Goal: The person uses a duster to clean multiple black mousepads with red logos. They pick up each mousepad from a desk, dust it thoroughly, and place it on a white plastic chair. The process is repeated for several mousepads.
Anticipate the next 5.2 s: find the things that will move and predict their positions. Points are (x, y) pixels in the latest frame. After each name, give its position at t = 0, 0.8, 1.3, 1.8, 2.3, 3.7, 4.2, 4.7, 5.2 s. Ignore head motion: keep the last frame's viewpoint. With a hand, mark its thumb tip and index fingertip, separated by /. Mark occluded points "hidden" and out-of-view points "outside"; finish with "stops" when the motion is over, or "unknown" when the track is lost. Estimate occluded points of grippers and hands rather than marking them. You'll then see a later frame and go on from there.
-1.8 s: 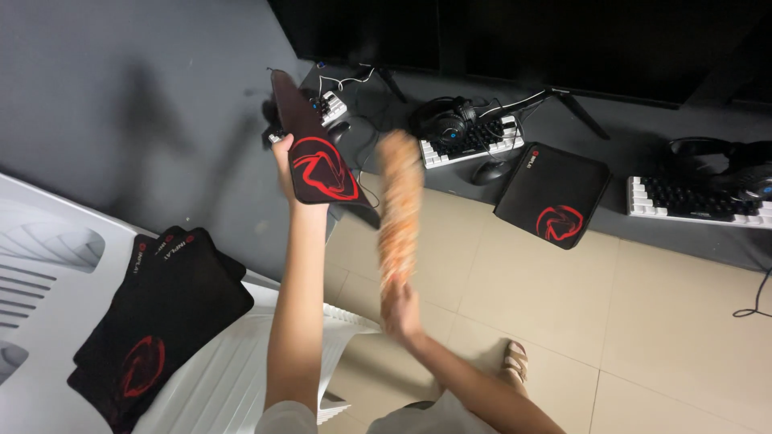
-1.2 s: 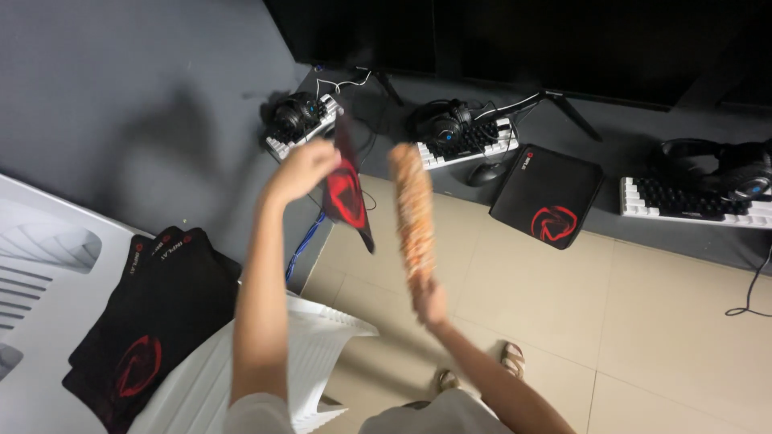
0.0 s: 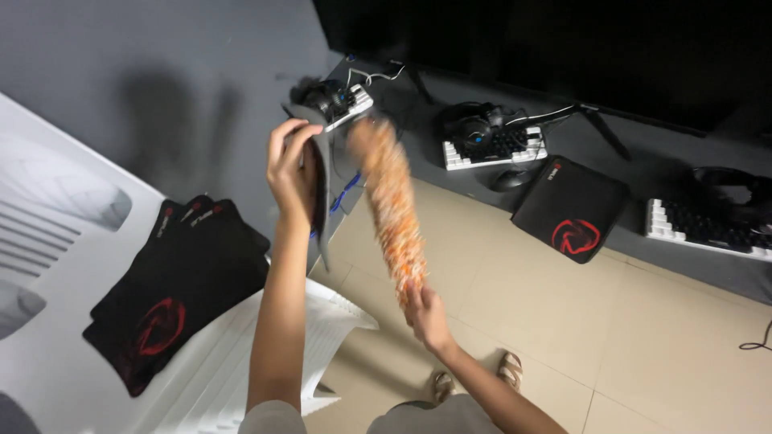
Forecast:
orange and white fluffy duster: (392, 211) (355, 249) (365, 236) (473, 212) (547, 247) (476, 184) (435, 203) (388, 261) (361, 279)
black mousepad with red logo: (318, 181) (184, 266) (158, 277) (136, 291) stops
black mousepad with red logo: (571, 209) (571, 209) (571, 209) (571, 209) (571, 209) (450, 195) (392, 204) (325, 197) (315, 195)
left hand: (306, 141)/(314, 128) (108, 286)/(107, 289) (190, 271)/(177, 266) (460, 241)/(460, 235) (492, 243)/(493, 246) (436, 187)/(445, 179) (375, 190)/(384, 185) (309, 175)/(335, 175) (296, 168)/(329, 166)
right hand: (407, 283)/(403, 300) (393, 291)/(392, 305) (403, 282)/(402, 298) (496, 272)/(490, 286) (558, 309)/(551, 323) (488, 264)/(488, 268) (454, 263)/(451, 269) (405, 315)/(402, 324) (375, 313)/(370, 327)

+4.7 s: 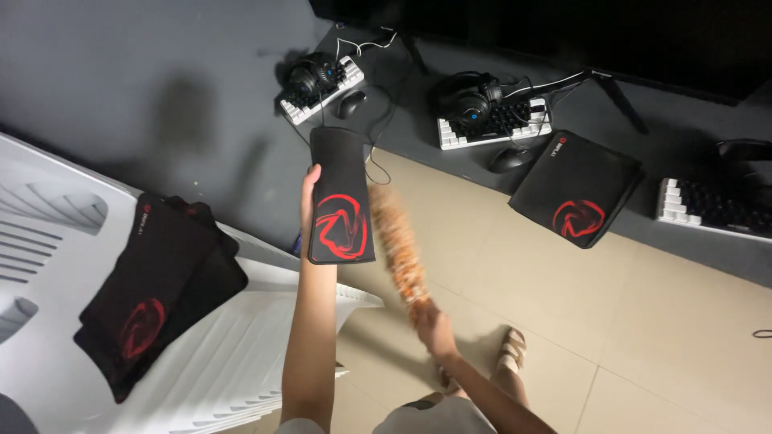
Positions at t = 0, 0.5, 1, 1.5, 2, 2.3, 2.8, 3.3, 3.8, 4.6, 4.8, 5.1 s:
orange and white fluffy duster: (398, 250) (372, 268) (319, 212) (403, 206) (392, 187) (390, 254) (449, 163) (414, 184) (402, 176) (343, 255) (329, 262) (328, 248)
black mousepad with red logo: (340, 197) (331, 197) (370, 184) (365, 180) (355, 176) (362, 174) (393, 210) (331, 189) (318, 193) (138, 244) (187, 286) (180, 287)
left hand: (316, 166)/(343, 166) (304, 160)/(338, 156) (317, 156)/(350, 151) (326, 159)/(358, 131) (315, 162)/(354, 140) (321, 140)/(350, 137) (381, 176)/(379, 171) (334, 161)/(327, 151) (310, 159)/(302, 154) (17, 262)/(13, 264) (151, 314)/(122, 318) (176, 300)/(151, 302)
right hand: (418, 304)/(414, 312) (387, 302)/(382, 316) (373, 309)/(371, 293) (392, 293)/(390, 304) (396, 279)/(388, 286) (413, 307)/(407, 315) (464, 251)/(450, 268) (420, 276)/(411, 286) (407, 264)/(399, 275) (371, 294)/(369, 310) (371, 309)/(372, 324) (375, 298)/(373, 311)

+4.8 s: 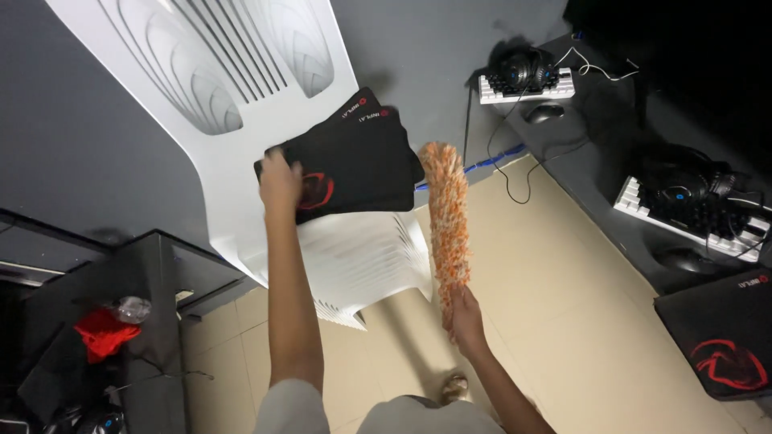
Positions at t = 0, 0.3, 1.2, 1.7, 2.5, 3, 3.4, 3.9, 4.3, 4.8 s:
orange and white fluffy duster: (449, 223) (458, 211) (678, 348) (666, 342) (631, 252) (557, 218) (523, 209) (521, 256) (490, 261) (446, 180)
black mousepad with red logo: (344, 163) (347, 160) hidden hidden (306, 149) stops
black mousepad with red logo: (721, 335) (721, 335) (721, 335) (664, 282) (633, 253) (545, 249) (530, 229) (516, 202) (515, 181) (538, 192)
left hand: (299, 165)/(280, 153) (326, 167)/(310, 156) (598, 306)/(596, 309) (596, 303)/(589, 300) (580, 222)/(621, 230) (510, 220)/(523, 226) (486, 206)/(511, 212) (453, 187)/(487, 190) (455, 159)/(493, 163) (488, 151)/(531, 153)
right hand: (456, 286)/(447, 297) (467, 280)/(456, 289) (638, 401)/(619, 401) (637, 408)/(623, 413) (611, 340)/(609, 341) (551, 313)/(555, 313) (515, 301)/(513, 307) (500, 301)/(488, 308) (480, 298)/(468, 306) (460, 296)/(461, 289)

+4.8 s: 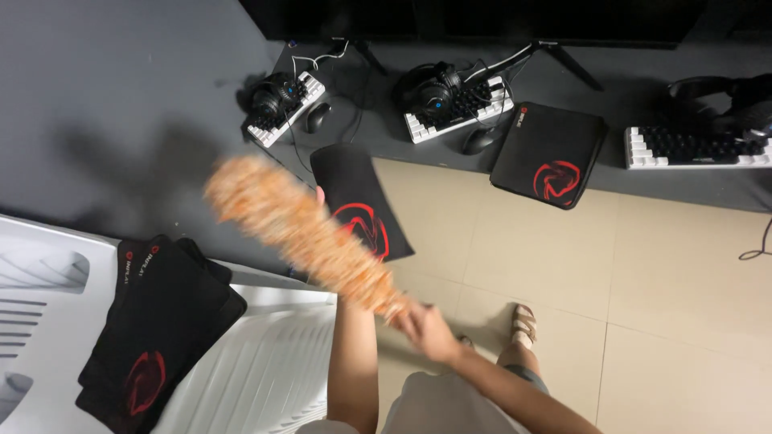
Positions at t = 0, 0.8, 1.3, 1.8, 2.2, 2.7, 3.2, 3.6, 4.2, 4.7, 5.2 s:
orange and white fluffy duster: (308, 239) (436, 246) (379, 186) (364, 177) (349, 218) (347, 195) (317, 274) (322, 258) (454, 197) (530, 214) (534, 215)
black mousepad with red logo: (359, 207) (369, 203) (364, 219) (311, 207) (277, 225) (248, 244) (141, 332) (107, 360) (131, 328) stops
black mousepad with red logo: (548, 154) (548, 154) (548, 154) (548, 154) (548, 154) (548, 154) (548, 154) (548, 154) (548, 154) (548, 154) (493, 175)
left hand: (314, 193)/(344, 167) (326, 174)/(350, 173) (365, 192)/(370, 185) (292, 183)/(289, 176) (277, 184)/(279, 178) (249, 195)/(253, 184) (63, 349)/(54, 353) (194, 313)/(171, 310) (442, 216)/(442, 210) (480, 220)/(483, 220) (480, 202)/(480, 209)
right hand: (402, 310)/(398, 304) (451, 290)/(445, 299) (438, 277)/(436, 295) (418, 278)/(414, 285) (390, 304)/(390, 310) (389, 285)/(382, 291) (372, 315)/(373, 325) (380, 300)/(376, 308) (495, 255)/(497, 259) (552, 284)/(562, 279) (556, 281)/(566, 283)

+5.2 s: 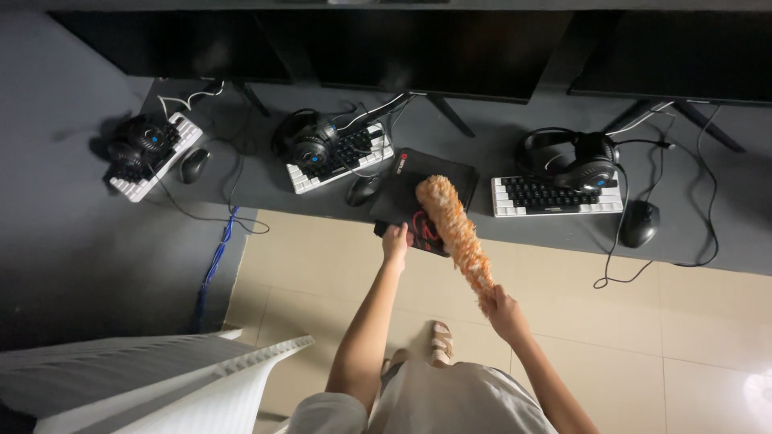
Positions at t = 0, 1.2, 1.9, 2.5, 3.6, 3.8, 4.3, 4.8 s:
orange and white fluffy duster: (457, 235) (317, 232) (264, 263) (271, 259) (386, 204) (317, 185) (326, 226) (298, 332)
black mousepad with red logo: (416, 203) (262, 266) (184, 307) (199, 271) (306, 262) (299, 259) (274, 277) (229, 295)
left hand: (407, 224)/(407, 231) (260, 250)/(271, 235) (172, 282)/(208, 246) (166, 272)/(199, 232) (282, 251)/(274, 250) (269, 238)/(278, 225) (230, 237)/(241, 229) (149, 251)/(149, 239)
right hand: (483, 296)/(492, 297) (364, 302)/(366, 308) (328, 354)/(328, 354) (310, 347)/(307, 354) (401, 278)/(394, 286) (370, 296)/(369, 308) (351, 314)/(344, 324) (314, 353)/(322, 368)

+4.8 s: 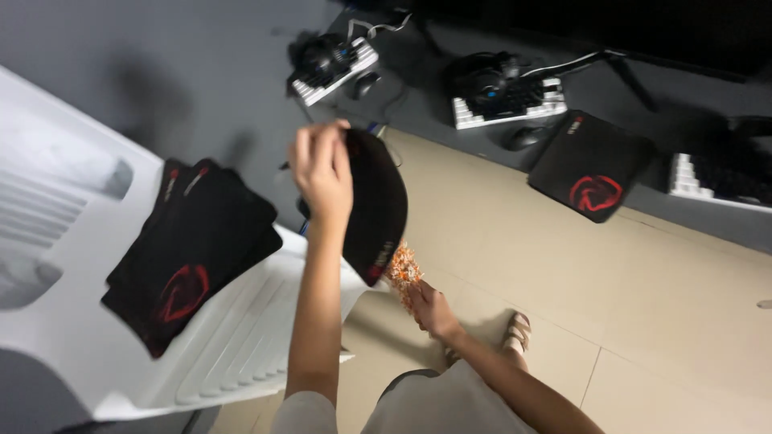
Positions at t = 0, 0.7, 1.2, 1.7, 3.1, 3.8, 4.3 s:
orange and white fluffy duster: (403, 263) (352, 240) (412, 216) (576, 232) (559, 186) (534, 203) (538, 214)
black mousepad with red logo: (368, 205) (244, 219) (202, 240) stops
left hand: (340, 138)/(344, 128) (189, 267)/(169, 263) (354, 216)/(354, 206) (504, 219)/(513, 222) (500, 199)/(524, 205) (490, 205)/(512, 212) (515, 213)/(522, 211)
right hand: (411, 285)/(413, 301) (387, 285)/(385, 293) (445, 272)/(434, 274) (578, 298)/(580, 301) (594, 254)/(591, 250) (574, 264)/(580, 250) (573, 285)/(571, 273)

